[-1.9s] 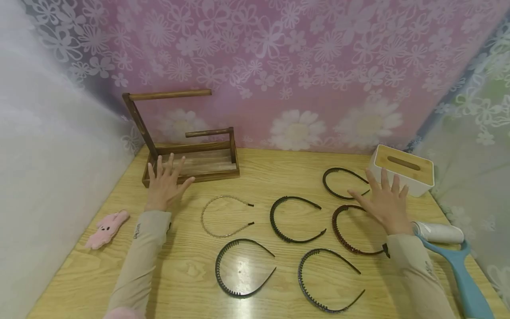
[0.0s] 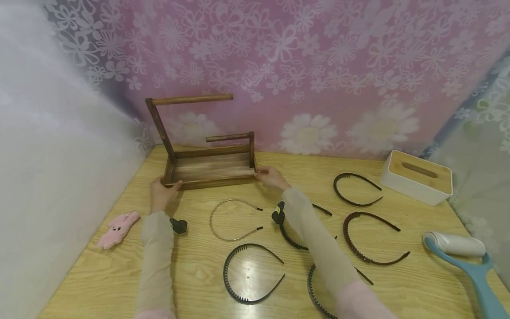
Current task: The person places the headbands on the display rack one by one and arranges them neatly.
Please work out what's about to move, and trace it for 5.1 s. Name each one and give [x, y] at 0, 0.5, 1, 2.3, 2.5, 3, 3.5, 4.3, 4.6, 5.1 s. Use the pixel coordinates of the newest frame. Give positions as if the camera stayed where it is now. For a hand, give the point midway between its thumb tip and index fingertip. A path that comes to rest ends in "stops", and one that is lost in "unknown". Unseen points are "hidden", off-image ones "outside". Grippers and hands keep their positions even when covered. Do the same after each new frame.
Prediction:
wooden display rack: [213, 167] [232, 169] [256, 173] [276, 176] stops
thin black headband: [335, 183] [335, 183] [335, 183] [335, 183] [335, 183] [337, 182] [341, 173] [347, 162] [343, 148] [331, 126]
left hand: [178, 178] [196, 178] [215, 182] [232, 184] stops
right hand: [261, 171] [280, 174] [305, 181] [333, 187] [344, 187] [350, 196] [348, 184] [351, 156] [346, 141] [333, 118]

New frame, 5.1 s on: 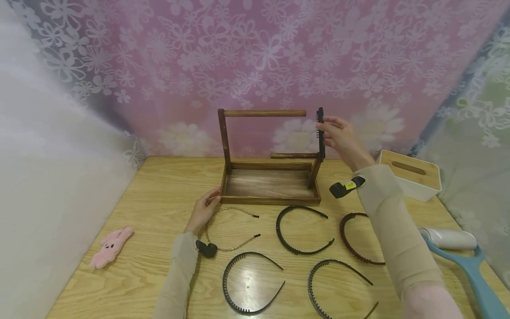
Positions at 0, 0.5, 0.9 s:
thin black headband: [320, 130] [296, 121] [262, 124]
right hand: [323, 122] [300, 111] [266, 116]

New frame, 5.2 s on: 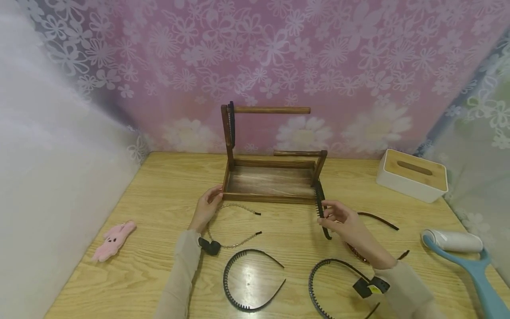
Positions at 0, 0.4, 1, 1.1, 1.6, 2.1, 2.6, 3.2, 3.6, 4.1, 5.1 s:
thick black toothed headband: [320, 204] [333, 195] [335, 154] [332, 150] [316, 125] [293, 123] [259, 125] [243, 126] stops
right hand: [323, 209] [337, 196] [340, 155] [336, 150] [320, 125] [295, 115] [265, 118] [246, 120] [247, 125] [258, 150] [333, 212]

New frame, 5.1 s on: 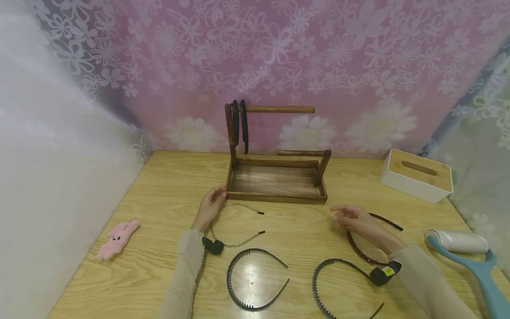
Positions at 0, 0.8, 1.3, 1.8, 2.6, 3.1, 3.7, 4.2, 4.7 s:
dark red toothed headband: [351, 239] [349, 229] [345, 214] [342, 197] [344, 153] [329, 123] [285, 123] [257, 122] [251, 123]
right hand: [337, 212] [363, 251] [353, 234] [347, 208] [350, 154] [334, 125] [290, 122] [262, 119] [258, 125]

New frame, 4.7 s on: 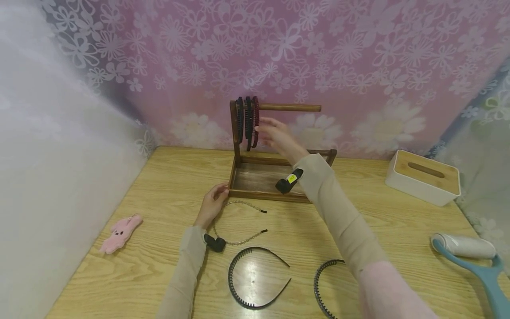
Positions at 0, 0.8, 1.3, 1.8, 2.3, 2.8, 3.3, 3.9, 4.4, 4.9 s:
thin pale beaded headband: [214, 222] [214, 222] [214, 222] [218, 222] [230, 218] [258, 200] [304, 201] [348, 164] [338, 141] [319, 128]
right hand: [263, 123] [254, 169] [234, 222] [240, 243] [253, 239] [271, 224] [316, 210] [352, 176] [344, 152] [326, 133]

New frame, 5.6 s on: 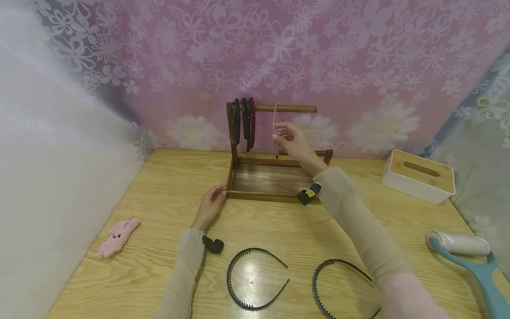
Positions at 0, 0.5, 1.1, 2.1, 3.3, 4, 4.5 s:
thin pale beaded headband: [275, 127] [259, 126] stops
black headband with blue decoration: [314, 284] [314, 284] [314, 284] [314, 284] [306, 255] [336, 207] [347, 173]
right hand: [279, 132] [265, 132] [271, 160] [308, 245] [320, 279] [340, 208] [350, 173]

